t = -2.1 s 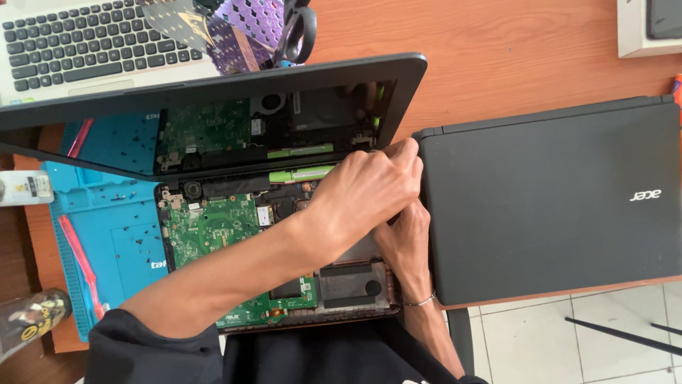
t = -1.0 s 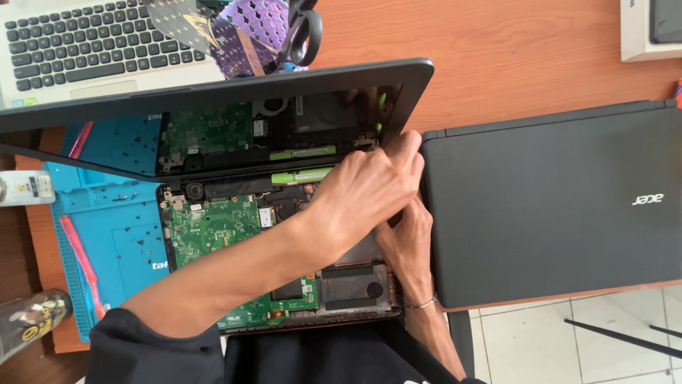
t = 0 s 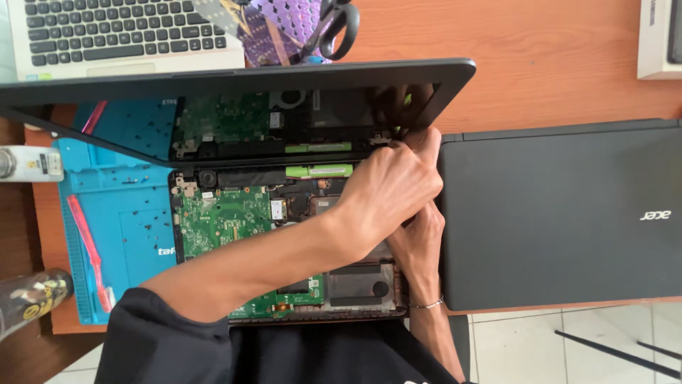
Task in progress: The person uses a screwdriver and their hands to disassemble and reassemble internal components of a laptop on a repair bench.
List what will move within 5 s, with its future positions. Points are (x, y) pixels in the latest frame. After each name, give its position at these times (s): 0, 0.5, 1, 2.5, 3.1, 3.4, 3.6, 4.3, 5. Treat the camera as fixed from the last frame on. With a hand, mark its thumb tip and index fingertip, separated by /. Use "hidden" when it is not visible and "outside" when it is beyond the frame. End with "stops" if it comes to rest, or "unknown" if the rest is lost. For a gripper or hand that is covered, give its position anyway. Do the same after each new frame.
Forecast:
green-handled screwdriver: hidden hidden hidden (140, 273) (114, 281) (109, 283) (110, 284) stops
left hand: (396, 171)/(396, 158) (389, 172)/(389, 161) (393, 170)/(398, 153) (130, 281)/(130, 273) (112, 288)/(109, 282) (104, 290)/(105, 286) (105, 291)/(106, 286) (105, 296)/(104, 292) (107, 297)/(108, 293)
right hand: (380, 207)/(398, 193) (389, 205)/(399, 189) (389, 202)/(400, 187) (184, 267)/(166, 236) (163, 235)/(150, 227) (158, 224)/(135, 216) (149, 225)/(120, 215) (158, 223)/(157, 219) (154, 222)/(152, 215)

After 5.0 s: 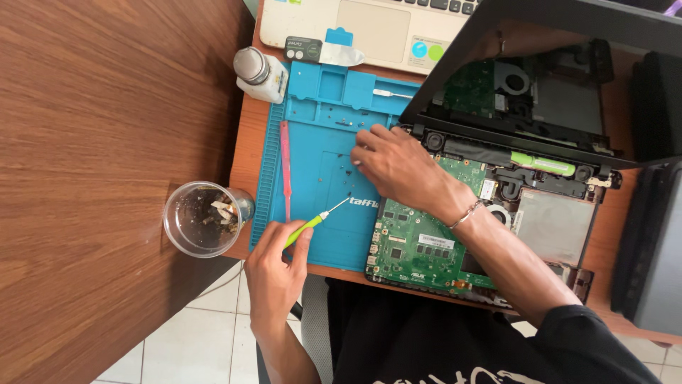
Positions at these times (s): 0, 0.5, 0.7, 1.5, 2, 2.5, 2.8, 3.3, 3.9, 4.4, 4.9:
green-handled screwdriver: (311, 223) (314, 223) (313, 224) (313, 223) (316, 223) (324, 223) (359, 218) (391, 221) (449, 222) (568, 200) hidden
small black screw: hidden hidden hidden hidden hidden (369, 195) (410, 201) (436, 209) (489, 224) (608, 204) hidden
left hand: (309, 229)/(304, 225) (311, 230)/(305, 225) (310, 230)/(305, 225) (310, 230)/(303, 226) (313, 228)/(307, 224) (319, 230)/(314, 225) (354, 226)/(349, 217) (384, 229)/(381, 218) (444, 226)/(441, 214) (560, 205)/(560, 196) (655, 200)/(669, 190)
right hand: (360, 170)/(361, 163) (352, 177)/(352, 170) (352, 174)/(355, 170) (347, 161)/(341, 153) (347, 166)/(342, 158) (376, 196)/(376, 184) (417, 208)/(423, 195) (440, 214)/(445, 200) (490, 227)/(494, 218) (605, 223)/(632, 208) (602, 220)/(673, 191)

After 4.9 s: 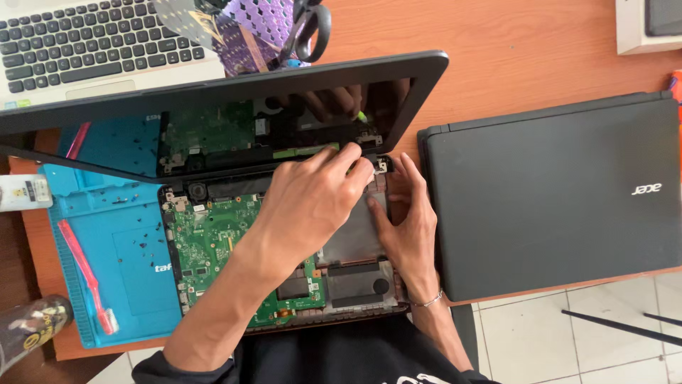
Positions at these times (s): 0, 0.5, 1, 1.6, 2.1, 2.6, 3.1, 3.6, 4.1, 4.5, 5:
left hand: (349, 185)/(354, 174) (359, 177)/(363, 166) (365, 169)/(368, 156) (378, 171)/(381, 163) (371, 172)/(371, 166) (362, 170)/(364, 154) (375, 167)/(374, 163) (375, 168)/(376, 157) (367, 164)/(368, 154) (368, 172)/(368, 166) (371, 173)/(373, 152)
right hand: (369, 201)/(404, 155) (372, 202)/(405, 153) (376, 200)/(406, 152) (373, 201)/(402, 158) (373, 202)/(404, 157) (370, 204)/(403, 157) (373, 203)/(404, 160) (375, 202)/(400, 163) (372, 204)/(403, 164) (375, 206)/(401, 169) (376, 205)/(404, 160)

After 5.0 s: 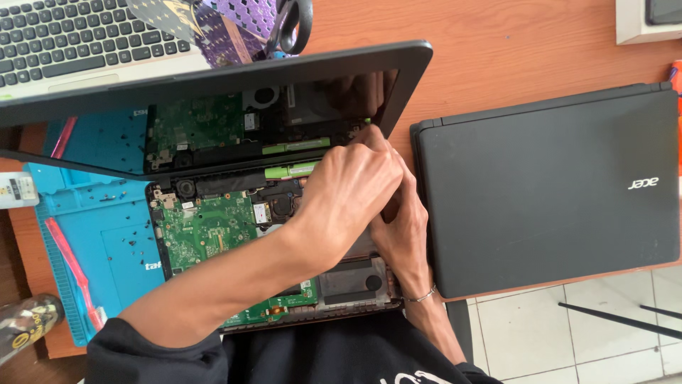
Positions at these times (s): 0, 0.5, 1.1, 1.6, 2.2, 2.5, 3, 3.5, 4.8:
left hand: (361, 170)/(364, 149) (378, 166)/(376, 157) (360, 172)/(361, 162) (353, 164)/(355, 155) (374, 171)/(370, 172) (379, 171)/(371, 172) (388, 166)/(381, 165) (389, 161)/(379, 160) (379, 160)/(372, 157)
right hand: (368, 202)/(396, 157) (369, 201)/(392, 175) (368, 201)/(392, 166) (367, 202)/(394, 169) (370, 200)/(391, 175) (369, 201)/(389, 177) (369, 202)/(389, 181) (367, 202)/(389, 178) (370, 201)/(393, 176)

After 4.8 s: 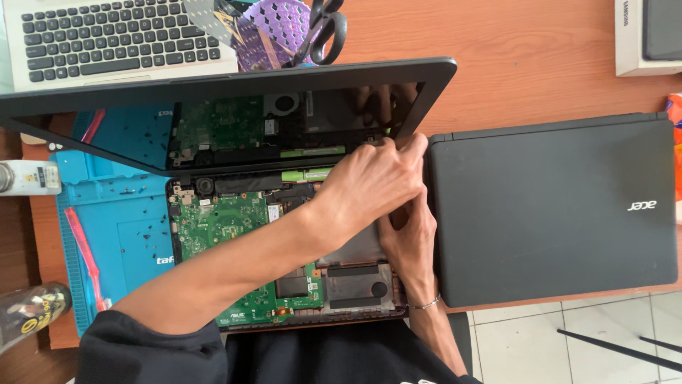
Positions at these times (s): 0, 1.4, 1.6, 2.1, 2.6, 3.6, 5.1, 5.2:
green-handled screwdriver: hidden hidden hidden hidden hidden (160, 258) (98, 275) (99, 274)
left hand: (390, 166)/(385, 163) (385, 168)/(388, 156) (393, 172)/(393, 163) (384, 170)/(383, 162) (377, 168)/(378, 160) (145, 262)/(140, 256) (85, 288)/(89, 284) (85, 287)/(89, 283)
right hand: (379, 206)/(403, 183) (379, 205)/(404, 181) (378, 206)/(403, 181) (377, 206)/(406, 170) (378, 208)/(409, 161) (240, 249)/(234, 219) (148, 244)/(122, 226) (149, 241)/(116, 223)

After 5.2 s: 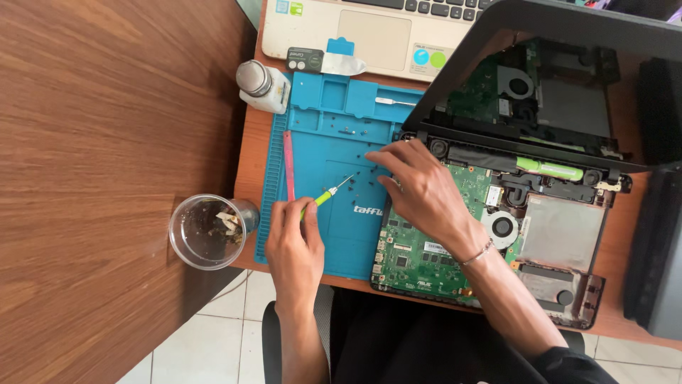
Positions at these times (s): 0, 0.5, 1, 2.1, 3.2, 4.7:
green-handled screwdriver: (324, 197) (326, 194) (332, 176) (357, 200) (321, 227) (343, 222)
small black screw: hidden hidden (361, 154) (400, 182) hidden hidden
left hand: (311, 205)/(311, 203) (314, 202)/(311, 201) (319, 184)/(317, 181) (338, 201)/(340, 202) (307, 233)/(307, 235) (331, 226)/(328, 225)
right hand: (383, 182)/(370, 154) (387, 190)/(390, 154) (399, 186)/(404, 154) (396, 192)/(395, 176) (366, 195)/(363, 186) (409, 187)/(401, 175)

